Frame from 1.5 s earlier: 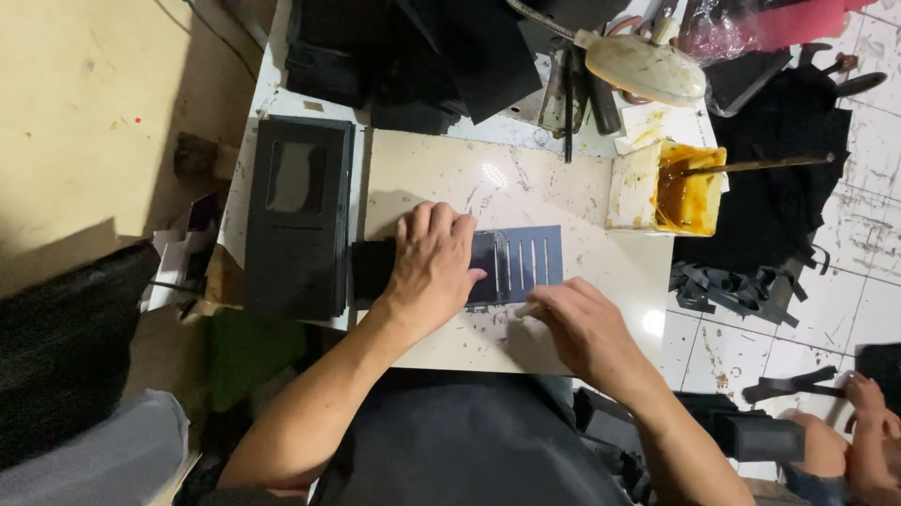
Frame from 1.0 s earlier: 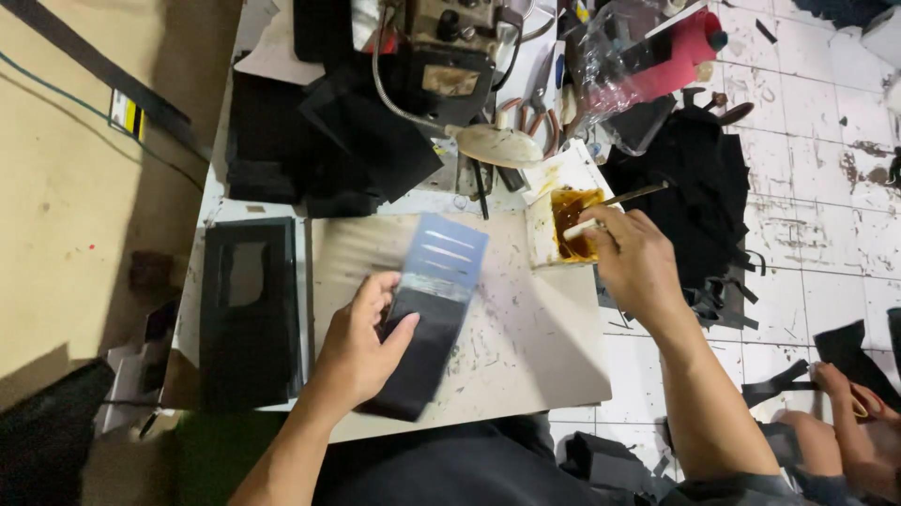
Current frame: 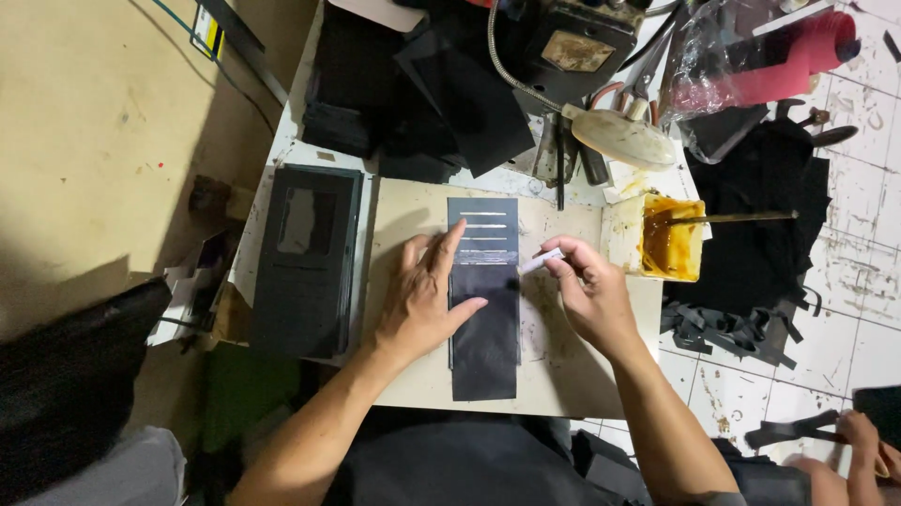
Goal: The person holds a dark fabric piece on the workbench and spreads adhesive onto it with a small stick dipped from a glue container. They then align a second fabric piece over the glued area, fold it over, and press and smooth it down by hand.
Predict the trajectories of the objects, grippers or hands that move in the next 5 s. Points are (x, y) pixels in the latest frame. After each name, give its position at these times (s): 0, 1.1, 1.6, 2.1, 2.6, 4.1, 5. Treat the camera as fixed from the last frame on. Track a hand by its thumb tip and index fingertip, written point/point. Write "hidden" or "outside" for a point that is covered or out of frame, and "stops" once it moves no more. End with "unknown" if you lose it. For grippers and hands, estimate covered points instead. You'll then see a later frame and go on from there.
small white glue applicator stick: (542, 261) (548, 320) (469, 258) (468, 302) (537, 265) (545, 220) (545, 220)
left hand: (482, 300)/(462, 217) (475, 274)/(456, 202) (436, 245)/(443, 191) (437, 240)/(442, 186) (444, 243)/(439, 186) (464, 291)/(447, 306) (464, 291)/(446, 305)
right hand: (549, 261)/(542, 249) (552, 317)/(539, 304) (476, 257)/(466, 247) (475, 298)/(469, 291) (546, 275)/(543, 264) (518, 302)/(541, 255) (513, 296)/(538, 254)

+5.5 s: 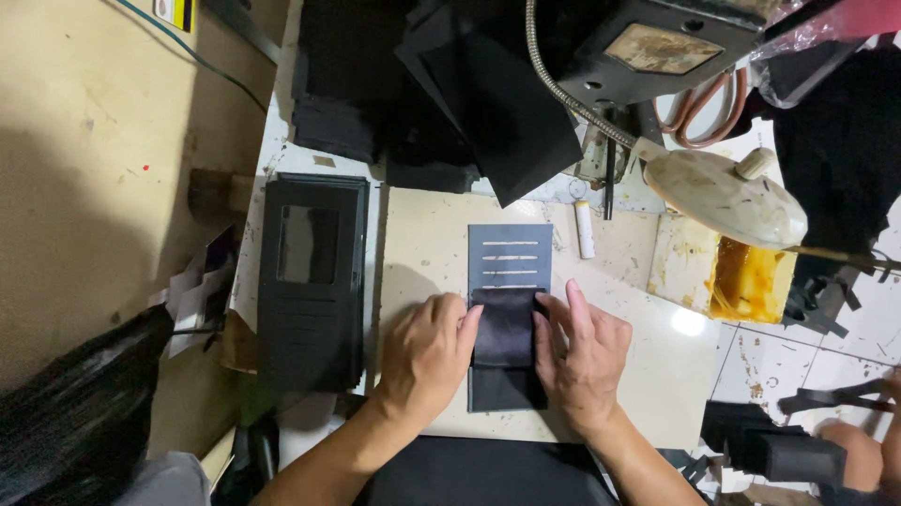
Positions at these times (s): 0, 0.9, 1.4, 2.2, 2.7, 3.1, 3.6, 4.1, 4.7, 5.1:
dark slotted wallet panel with lining: (508, 315) (506, 333) (487, 349) (483, 348) (494, 373) (507, 449) (507, 449) (507, 449) (504, 409) (554, 495)
small white glue applicator stick: (584, 231) (584, 231) (584, 231) (584, 231) (584, 231) (584, 231) (584, 231) (584, 231) (571, 222) (767, 282)
left hand: (472, 304)/(461, 318) (494, 350)/(506, 319) (439, 309)/(460, 292) (526, 354)/(503, 288) (501, 448)/(504, 453) (440, 393)/(446, 364) (610, 442)/(605, 369) (479, 388)/(457, 339) (476, 325)/(458, 279) (500, 354)/(521, 333)
right hand: (541, 314)/(574, 279) (524, 290)/(597, 232) (510, 285)/(570, 245) (510, 280)/(552, 210) (500, 274)/(524, 218) (566, 330)/(535, 241) (620, 281)/(529, 227) (570, 319)/(565, 288) (553, 239)/(572, 214) (777, 300)/(779, 287)

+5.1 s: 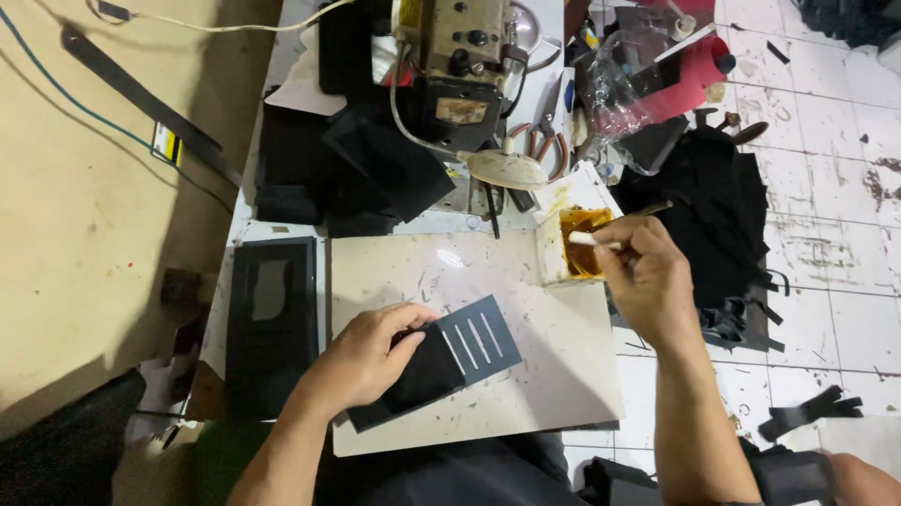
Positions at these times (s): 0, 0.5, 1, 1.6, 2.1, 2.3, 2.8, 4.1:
dark slotted wallet panel with lining: (434, 361) (449, 337) (439, 336) (416, 335) (400, 332) stops
small white glue applicator stick: (588, 239) (576, 231) (598, 247) (668, 287) (438, 296) (436, 296) (444, 332) (440, 329)
left hand: (421, 337)/(436, 320) (433, 335)/(427, 300) (434, 342)/(419, 303) stops
right hand: (601, 251)/(595, 240) (579, 234)/(578, 220) (608, 242)/(610, 228) (700, 271)/(693, 251) (447, 289)/(433, 281) (444, 290)/(430, 283) (456, 326)/(437, 321) (454, 325)/(433, 320)

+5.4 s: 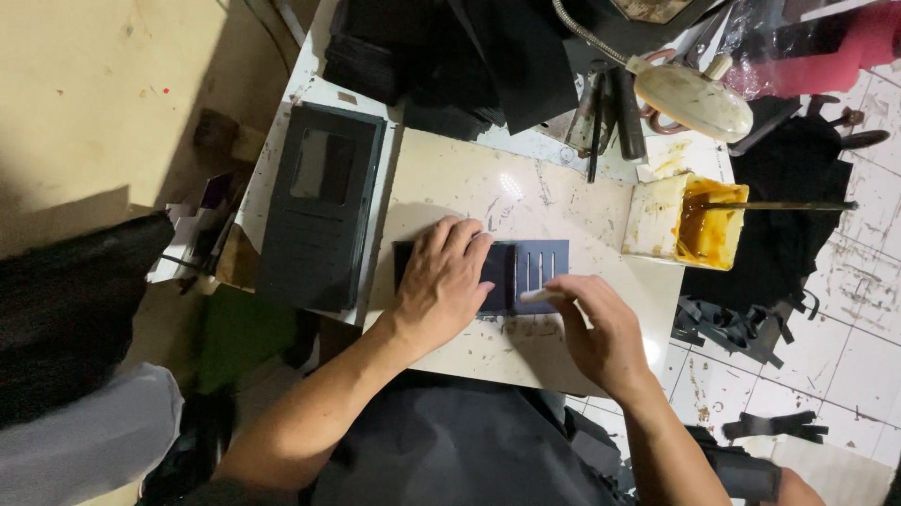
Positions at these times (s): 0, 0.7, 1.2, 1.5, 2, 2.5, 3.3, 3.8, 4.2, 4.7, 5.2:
dark slotted wallet panel with lining: (493, 277) (496, 276) (494, 276) (495, 276) (493, 277) (514, 291) (501, 269) (496, 260) stops
small white glue applicator stick: (536, 295) (529, 247) (516, 307) (525, 295) (538, 321) (735, 257) (719, 275) (546, 244) (537, 255) (547, 290) (488, 242)
left hand: (485, 281)/(488, 238) (488, 284)/(488, 238) (489, 284)/(488, 238) (488, 283)/(488, 239) (487, 282)/(488, 240) (503, 295)/(513, 253) (484, 276)/(476, 227) (513, 352)/(521, 307) (510, 349)/(522, 311) (506, 344)/(514, 315) (505, 363)/(516, 326)
right hand: (556, 295)/(540, 283) (544, 245)/(535, 234) (533, 314)/(518, 301) (541, 298)/(528, 285) (555, 319)/(538, 315) (766, 269)/(773, 253) (749, 275)/(748, 258) (563, 251)/(558, 229) (556, 262)/(548, 238) (564, 299)/(550, 276) (510, 246)/(494, 229)

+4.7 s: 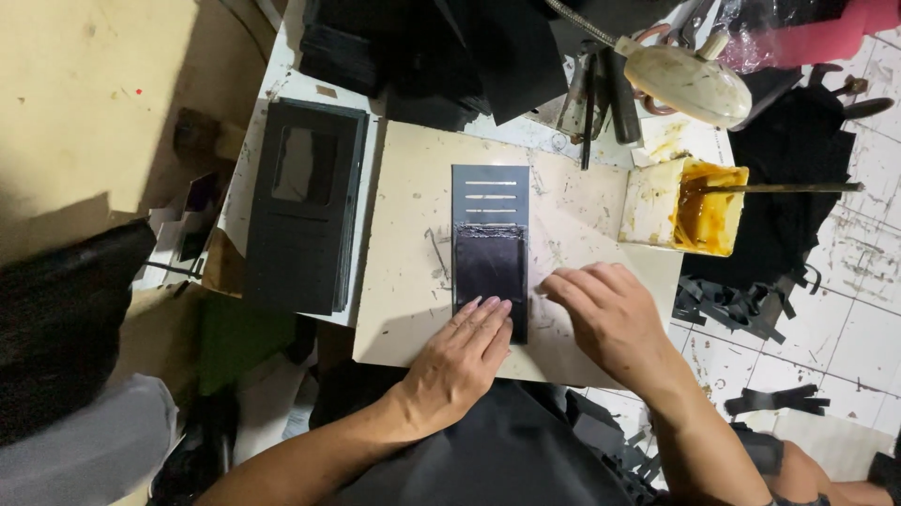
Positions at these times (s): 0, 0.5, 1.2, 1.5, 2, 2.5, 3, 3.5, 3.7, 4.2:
dark slotted wallet panel with lining: (490, 254) (492, 258) (500, 245) (498, 255) (498, 232) stops
small white glue applicator stick: (541, 290) (476, 245) (465, 288) (562, 226) (589, 186) (582, 196) stops
black fabric lining piece: hidden hidden hidden hidden hidden hidden (409, 23) (485, 262) (497, 298) (496, 322)
left hand: (500, 347)/(507, 318) (500, 366)/(510, 329) (507, 365)/(518, 333) (505, 364)/(517, 331) (437, 189)/(446, 164) (389, 40)/(392, 28) (395, 28)/(399, 33) (483, 349)/(493, 328) (477, 360)/(454, 305) (475, 287)/(464, 303)
right hand: (557, 301)/(543, 278) (500, 249)/(482, 233) (475, 315)/(462, 277) (579, 245)/(578, 232) (578, 239)/(576, 204) (569, 288)/(573, 246) (559, 288)/(561, 251) (487, 281)/(478, 263) (502, 312)/(490, 288) (536, 284)/(558, 243)

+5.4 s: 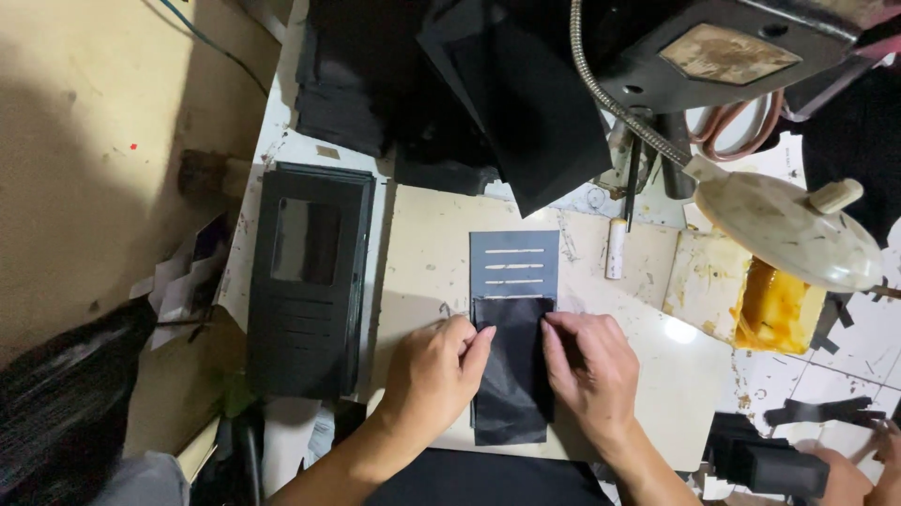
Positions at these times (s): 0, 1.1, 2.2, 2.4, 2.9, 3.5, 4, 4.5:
dark slotted wallet panel with lining: (512, 302) (512, 302) (512, 302) (512, 302) (512, 302) (512, 302) (519, 335) (530, 353)
small white glue applicator stick: (615, 249) (615, 249) (615, 249) (615, 249) (615, 249) (615, 249) (615, 249) (613, 212)
black fabric lining piece: (511, 368) (509, 370) (508, 378) (515, 374) (510, 382) (510, 401) (522, 376) (513, 402)
left hand: (485, 334)/(465, 358) (486, 333)/(464, 357) (480, 341)/(472, 305) (462, 318)/(486, 298) (512, 345)/(519, 308) (461, 439)/(446, 454) (502, 355)/(459, 286) (501, 368)/(501, 330)
right hand: (547, 331)/(549, 318) (548, 303)/(603, 254) (549, 300)/(618, 250) (504, 304)/(573, 257) (524, 300)/(602, 241) (432, 327)/(451, 268) (564, 336)/(581, 294) (591, 256)/(593, 227)

